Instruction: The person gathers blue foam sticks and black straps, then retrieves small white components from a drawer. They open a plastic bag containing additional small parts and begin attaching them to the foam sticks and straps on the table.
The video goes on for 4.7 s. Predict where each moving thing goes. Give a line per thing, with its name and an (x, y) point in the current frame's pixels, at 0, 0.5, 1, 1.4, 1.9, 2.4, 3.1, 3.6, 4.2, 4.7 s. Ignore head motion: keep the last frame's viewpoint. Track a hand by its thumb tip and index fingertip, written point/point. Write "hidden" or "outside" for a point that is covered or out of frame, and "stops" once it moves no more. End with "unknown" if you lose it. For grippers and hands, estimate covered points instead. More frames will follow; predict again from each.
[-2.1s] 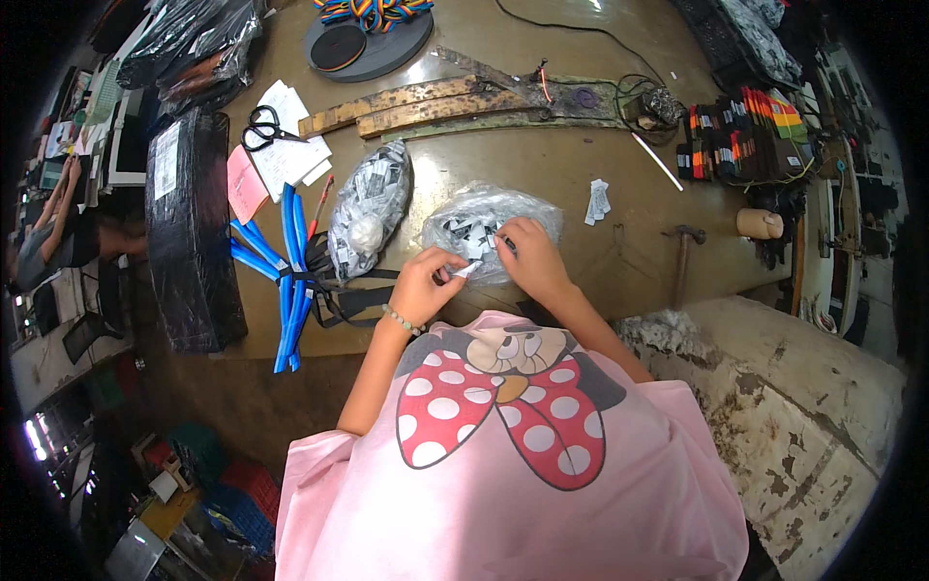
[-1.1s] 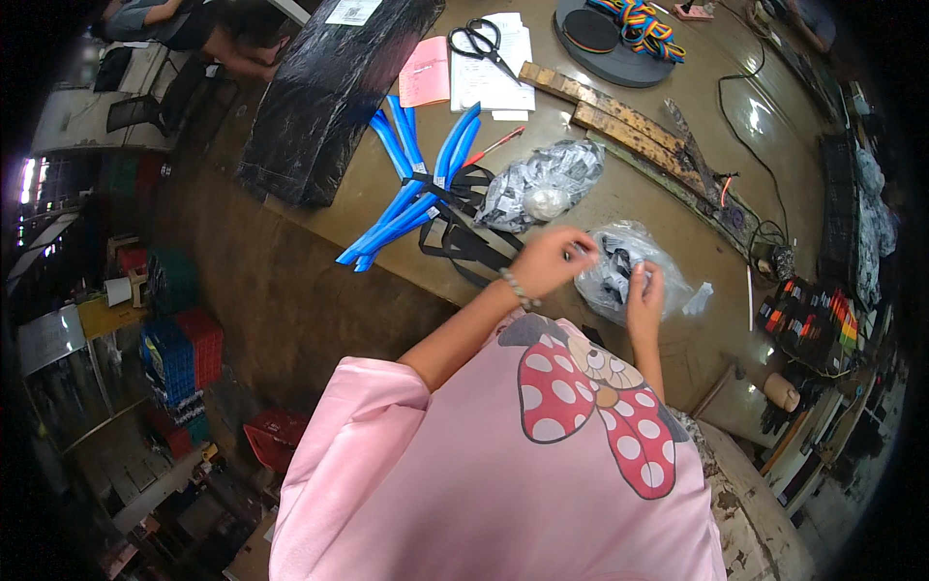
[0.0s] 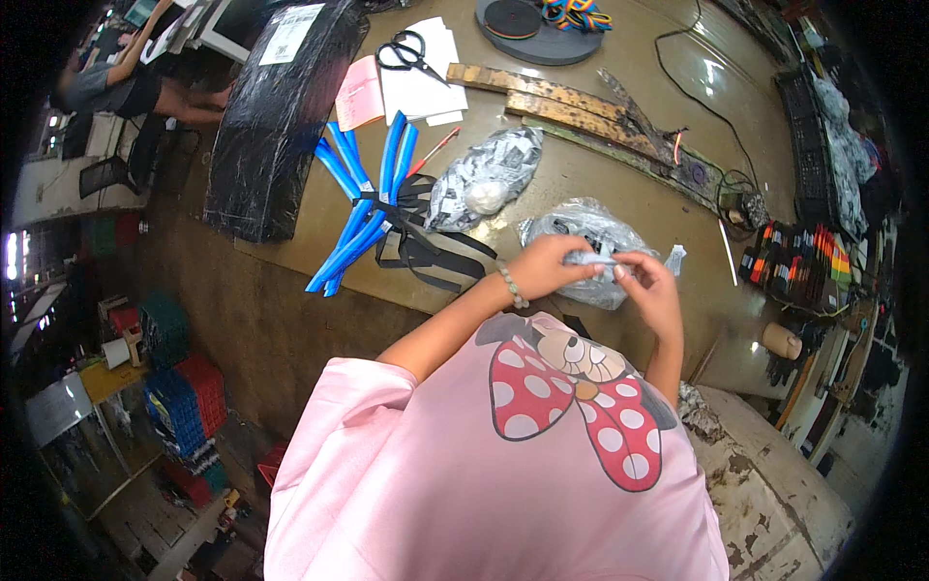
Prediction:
long white printed label strip: (595, 260) (599, 251) (592, 244) (613, 219) (553, 274) (558, 260) (537, 226) (571, 261) (518, 255) (453, 222)
left hand: (600, 274)/(592, 256) (569, 242)/(552, 234) (531, 214)/(526, 209) (533, 209)/(535, 189) (534, 243)/(532, 250) (566, 235)/(559, 226) (511, 206)/(506, 211) (516, 251)/(498, 252) (439, 211)/(440, 226) (325, 189)/(344, 205)
right hand: (618, 273)/(615, 260) (649, 266)/(646, 258) (658, 267)/(651, 260) (681, 273)/(670, 261) (707, 264)/(711, 246) (665, 264)/(663, 252) (626, 265)/(624, 260) (653, 258)/(654, 253) (635, 277)/(632, 270) (617, 275)/(614, 266)

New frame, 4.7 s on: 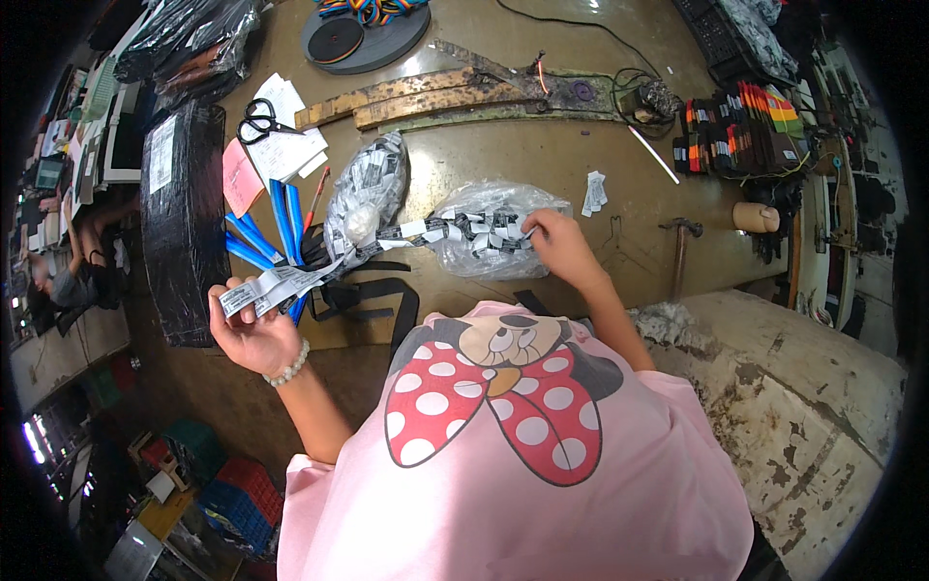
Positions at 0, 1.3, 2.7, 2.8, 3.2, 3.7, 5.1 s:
long white printed label strip: (319, 273) (391, 235) (452, 206) (466, 201) (481, 223) (435, 228) (410, 221)
left hand: (207, 300)/(225, 306) (303, 209)/(316, 230) (432, 174)/(439, 180) (449, 173)/(454, 178) (480, 192)/(478, 198) (415, 218)/(417, 218) (377, 211)/(374, 211)
right hand: (534, 233)/(527, 225) (573, 229)/(567, 215) (544, 246)/(537, 237) (551, 244)/(545, 234) (560, 236)/(554, 226) (525, 236)/(523, 223) (563, 239)/(562, 226)

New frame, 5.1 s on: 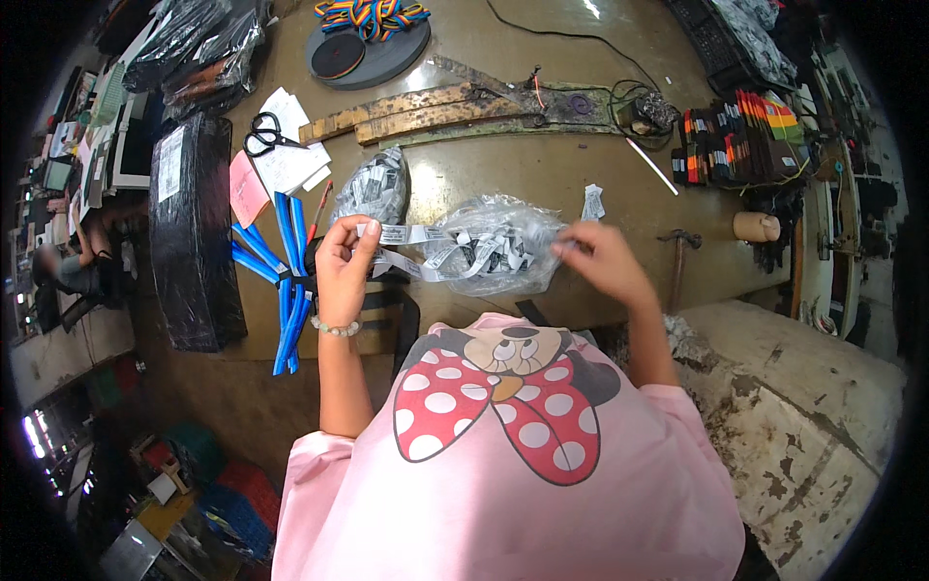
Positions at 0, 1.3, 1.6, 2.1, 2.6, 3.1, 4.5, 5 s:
long white printed label strip: (406, 235) (368, 266) (368, 291) (392, 261) (431, 221) (436, 271) (385, 286) (359, 293)
left hand: (374, 226)/(373, 226) (273, 233)/(267, 239) (475, 276)/(463, 258) (357, 261)/(359, 252) (269, 242)/(275, 237) (277, 242)/(262, 217) (498, 276)/(501, 246) (491, 272)/(492, 226)
right hand: (558, 252)/(557, 240) (581, 223)/(588, 226) (582, 232)/(590, 231) (559, 247)/(547, 250) (592, 221)/(587, 224) (547, 275)/(548, 271) (510, 262)/(512, 254) (511, 266)/(508, 259)

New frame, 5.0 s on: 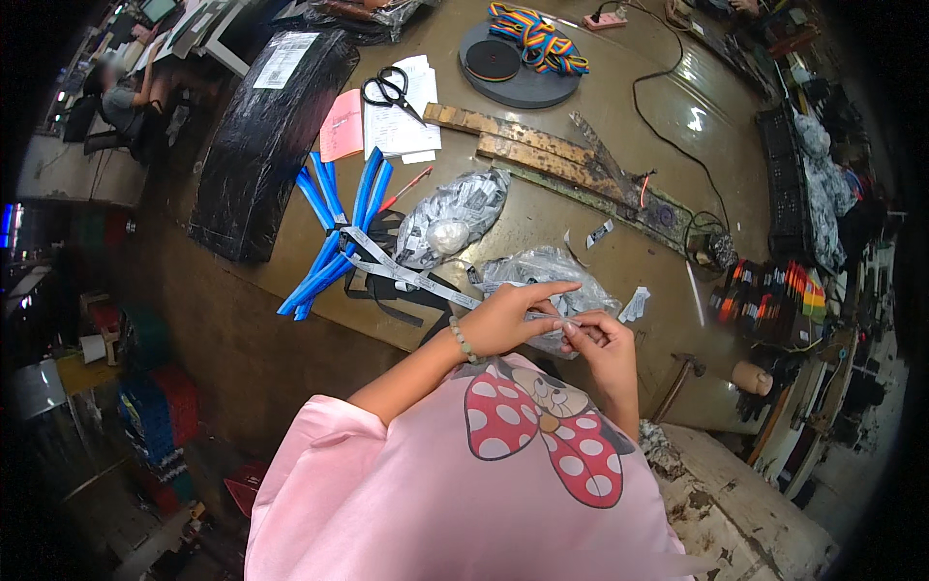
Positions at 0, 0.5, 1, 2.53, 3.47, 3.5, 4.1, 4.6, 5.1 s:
long white printed label strip: (428, 285) (411, 278) (396, 273) (530, 296) (564, 259) (564, 259) (527, 297) (599, 247) (622, 184)
left hand: (558, 325)/(577, 288) (524, 319)/(519, 313) (509, 315)/(503, 316) (540, 305)/(535, 297) (554, 246)/(541, 256) (550, 246)/(538, 254) (503, 282)/(499, 288) (615, 257)/(608, 257) (629, 185)/(622, 190)
right hand: (572, 327)/(569, 319) (553, 316)/(551, 309) (539, 314)/(538, 305) (588, 320)/(583, 314) (619, 288)/(613, 286) (621, 288)/(615, 285) (577, 321)/(570, 319) (624, 261)/(618, 257) (650, 192)/(640, 197)

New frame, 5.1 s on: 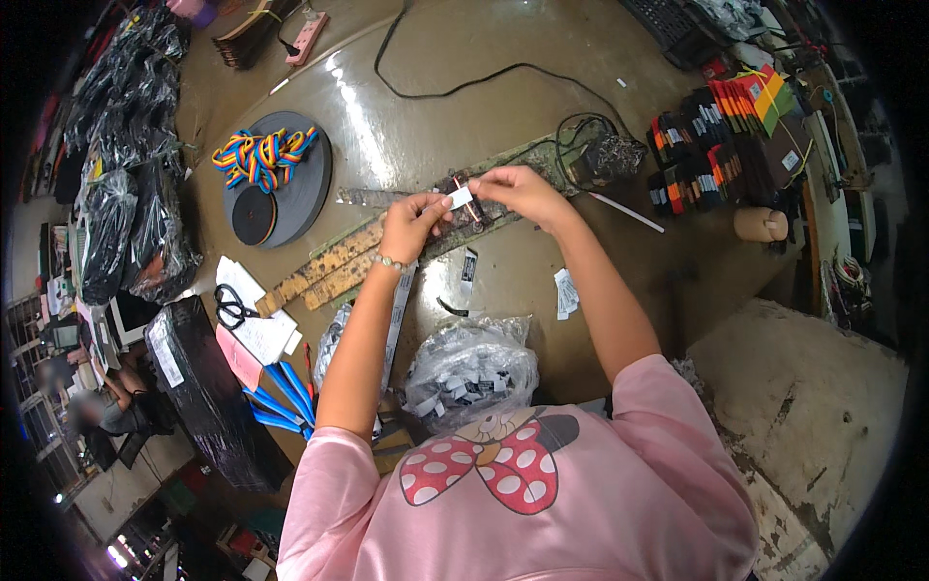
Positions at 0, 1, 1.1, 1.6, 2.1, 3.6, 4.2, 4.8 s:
long white printed label strip: (443, 205) (439, 213) (453, 210) (457, 219) (449, 232) (448, 208) stops
left hand: (449, 200)/(452, 205) (442, 210)/(446, 215) (450, 210)/(455, 215) (447, 226)/(448, 228) (439, 240)/(440, 236) (437, 211)/(441, 211) (436, 212)/(438, 210) (444, 210)/(446, 206)
right hand: (474, 184)/(474, 193) (495, 183)/(508, 177) (470, 203)/(471, 196) (485, 201)/(487, 203) (502, 212)/(501, 208) (503, 179)/(501, 181) (507, 180)/(507, 184) (473, 194)/(475, 197)

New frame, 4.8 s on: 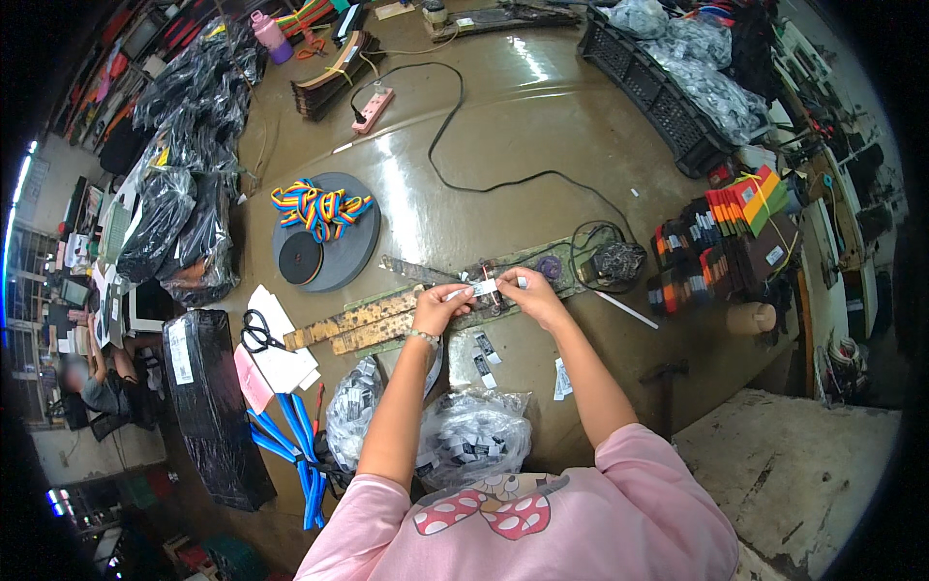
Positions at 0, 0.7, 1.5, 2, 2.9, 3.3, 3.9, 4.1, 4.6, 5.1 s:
long white printed label strip: (473, 290) (471, 291) (485, 286) (485, 285) (459, 292) (407, 400) (414, 404) (442, 374) (435, 393) (426, 397)
small black and white label piece: (483, 369) (483, 369) (483, 369) (483, 369) (483, 369) (483, 369) (467, 420) (460, 440) hidden hidden
small bunch of cut white labels: (521, 282) (515, 282) (532, 276) (535, 276) (533, 289) (583, 365) (564, 383) stops
left hand: (469, 291)/(471, 288) (468, 291)/(469, 289) (475, 290)/(473, 288) (480, 288)/(475, 290) (467, 292)/(460, 292) (397, 359)/(396, 358) (392, 373)/(400, 377) (442, 383)/(446, 373) (435, 400)/(445, 397) (425, 405)/(429, 397)
right hand: (496, 282)/(497, 284) (495, 287)/(498, 286) (509, 278)/(515, 285) (511, 278)/(515, 283) (530, 284)/(534, 290) (571, 358)/(578, 350) (500, 357)/(502, 347) (478, 430)/(469, 424) (477, 356)/(477, 340) (476, 433)/(468, 424)

